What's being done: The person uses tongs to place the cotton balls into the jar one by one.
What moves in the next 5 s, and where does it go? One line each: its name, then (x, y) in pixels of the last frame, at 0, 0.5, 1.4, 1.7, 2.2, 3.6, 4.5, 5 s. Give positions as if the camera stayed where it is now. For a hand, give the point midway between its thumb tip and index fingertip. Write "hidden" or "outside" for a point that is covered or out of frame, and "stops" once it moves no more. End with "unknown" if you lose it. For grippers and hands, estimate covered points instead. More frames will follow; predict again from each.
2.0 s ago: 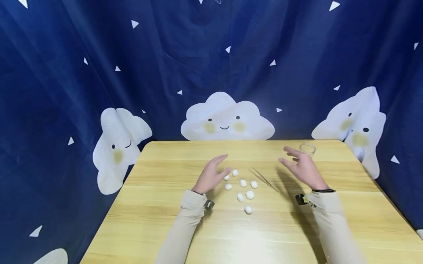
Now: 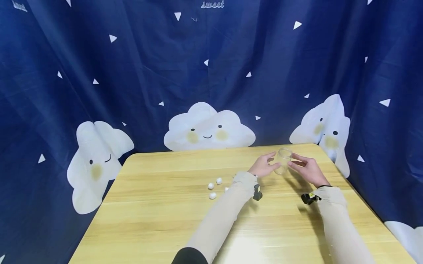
clear plastic jar: (282, 161) (283, 162) (283, 165) (284, 166) (283, 168) (283, 178) (279, 188) (273, 195)
left hand: (279, 158) (282, 158) (282, 162) (282, 163) (280, 162) (281, 173) (277, 184) (271, 191)
right hand: (290, 158) (290, 159) (291, 162) (291, 164) (291, 165) (292, 176) (286, 187) (280, 195)

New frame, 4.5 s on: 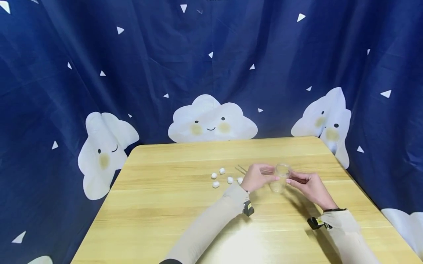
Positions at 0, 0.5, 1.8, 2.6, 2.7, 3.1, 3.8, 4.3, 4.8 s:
clear plastic jar: (280, 177) (274, 184) (258, 197) (242, 207) (239, 208) (227, 208) (207, 200) (199, 190) (198, 180)
left hand: (278, 174) (273, 181) (255, 195) (238, 207) (235, 208) (222, 207) (200, 198) (193, 189) (192, 179)
right hand: (288, 177) (282, 184) (264, 198) (248, 208) (245, 208) (231, 207) (209, 198) (202, 188) (201, 179)

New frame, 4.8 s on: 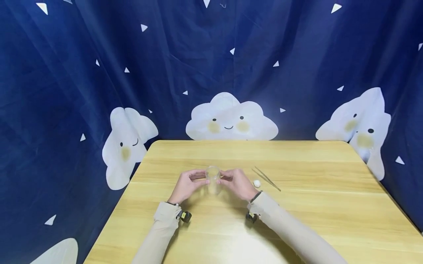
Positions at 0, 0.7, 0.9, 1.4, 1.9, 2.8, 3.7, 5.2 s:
clear plastic jar: (213, 180) (213, 169) stops
left hand: (208, 178) (207, 167) (207, 166) (206, 164) stops
right hand: (216, 179) (216, 167) (215, 167) (215, 166) (227, 166) (268, 166) (269, 176) (266, 181)

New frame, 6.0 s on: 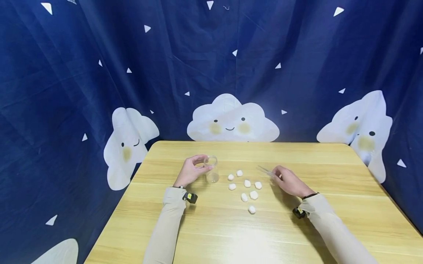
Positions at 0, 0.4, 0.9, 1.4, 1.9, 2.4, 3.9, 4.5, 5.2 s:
metal tongs (tweezers): (272, 174) (273, 176) (274, 180) (273, 184) (272, 185) (272, 186) (271, 182) (267, 175) (264, 168)
white cotton ball: (258, 185) (258, 185) (258, 185) (258, 185) (258, 185) (258, 186) (255, 183) (252, 176) (248, 168)
right hand: (272, 177) (271, 180) (274, 186) (274, 190) (276, 192) (276, 192) (269, 186) (265, 180) (262, 173)

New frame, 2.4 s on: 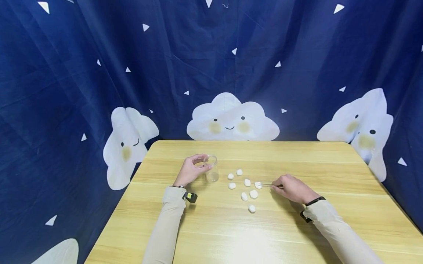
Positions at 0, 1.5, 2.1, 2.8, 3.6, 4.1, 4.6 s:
metal tongs (tweezers): (272, 185) (270, 181) (267, 175) (263, 168) (258, 160) (253, 156) (245, 153)
white cotton ball: (258, 185) (255, 182) (252, 175) (248, 168) (243, 161) (238, 157) (229, 154)
right hand: (276, 191) (269, 185) (265, 179) (262, 172) (258, 166) (252, 161) (243, 158)

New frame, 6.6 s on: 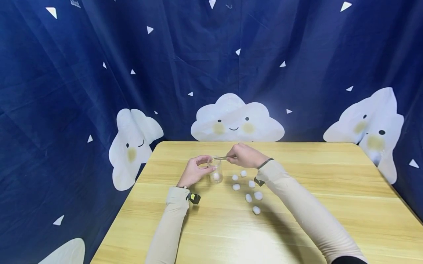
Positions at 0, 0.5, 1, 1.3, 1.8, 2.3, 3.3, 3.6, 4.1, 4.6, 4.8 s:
metal tongs (tweezers): (227, 157) (230, 156) (239, 157) (246, 159) (256, 164) (265, 172) (274, 191) (274, 194) stops
right hand: (226, 162) (231, 163) (243, 162) (249, 164) (260, 170) (269, 177) (276, 197) (275, 200) stops

